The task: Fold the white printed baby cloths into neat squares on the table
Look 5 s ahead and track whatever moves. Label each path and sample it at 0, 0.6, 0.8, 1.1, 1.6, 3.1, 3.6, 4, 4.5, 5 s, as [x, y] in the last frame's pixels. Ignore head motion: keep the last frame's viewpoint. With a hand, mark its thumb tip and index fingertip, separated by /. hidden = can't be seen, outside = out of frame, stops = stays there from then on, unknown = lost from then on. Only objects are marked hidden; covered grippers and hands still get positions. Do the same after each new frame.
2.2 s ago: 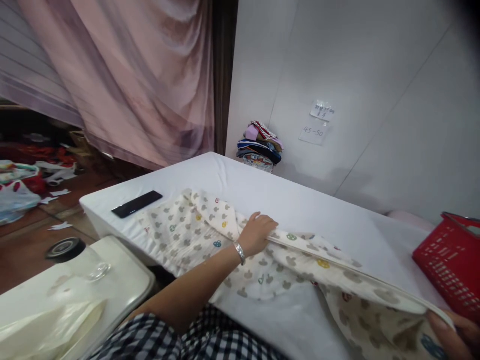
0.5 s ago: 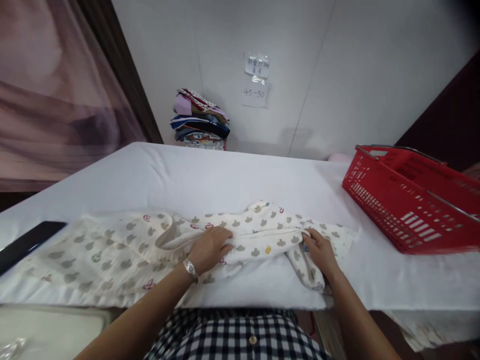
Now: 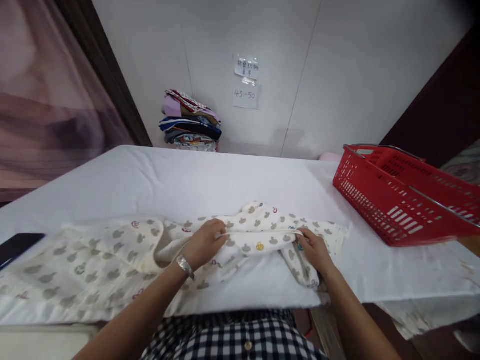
white printed baby cloth: [233, 243] [232, 246] [231, 247] [230, 246] [194, 251] [232, 239] [238, 240] stops
left hand: [227, 236]/[224, 239] [224, 237]/[219, 241] [222, 236]/[217, 239] [225, 243]/[226, 247] [254, 246]/[256, 251] [166, 237]/[164, 234] [177, 227]/[178, 230] [189, 227]/[186, 228] [183, 229]/[178, 231] [182, 233]/[182, 229]
right hand: [299, 235]/[294, 234] [313, 240]/[311, 245] [314, 240]/[310, 247] [311, 231]/[311, 239] [258, 232]/[258, 241] unknown

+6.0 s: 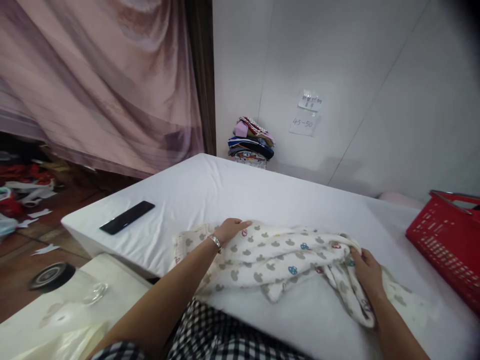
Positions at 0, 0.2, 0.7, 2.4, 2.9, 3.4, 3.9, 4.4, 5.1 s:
white printed baby cloth: [285, 256] [285, 256] [284, 254] [273, 264] [273, 259] [273, 254] [275, 257] [281, 256] [282, 257]
left hand: [252, 222]/[248, 231] [251, 217]/[249, 230] [244, 209]/[237, 221] unknown
right hand: [352, 248]/[350, 249] [352, 248]/[350, 250] [357, 247]/[355, 248] [424, 291]/[410, 279] unknown

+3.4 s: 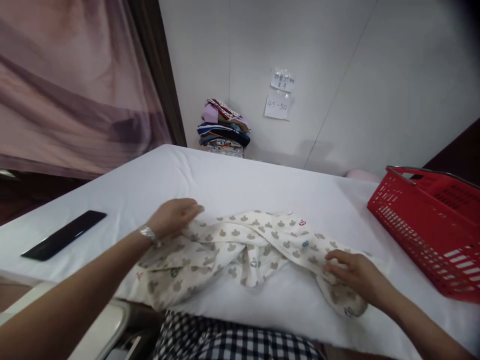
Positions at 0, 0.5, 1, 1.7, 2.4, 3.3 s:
white printed baby cloth: [251, 250] [255, 250] [261, 249] [262, 250] [260, 249] [258, 252]
left hand: [202, 209]/[193, 217] [242, 226]/[239, 223] [247, 239]/[245, 234] [247, 248]/[245, 243] [245, 240]/[243, 239] [209, 250]/[210, 251]
right hand: [328, 266]/[326, 263] [316, 251]/[314, 251] [332, 234]/[331, 240] [331, 237]/[331, 244] [333, 247]/[333, 254] [342, 276]/[343, 284]

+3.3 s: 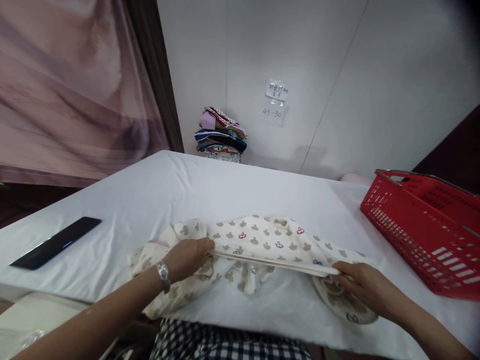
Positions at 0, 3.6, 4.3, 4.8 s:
white printed baby cloth: [255, 255] [248, 218] [221, 214] [211, 217]
left hand: [206, 254]/[207, 256] [240, 252]/[242, 246] [237, 246]/[241, 245] [233, 249]/[236, 251]

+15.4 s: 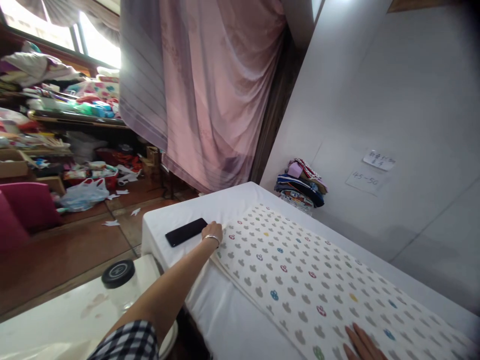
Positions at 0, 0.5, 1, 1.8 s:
left hand: [218, 233]/[220, 231] [218, 234]/[213, 235] [215, 243]/[212, 232] [211, 237]/[210, 234]

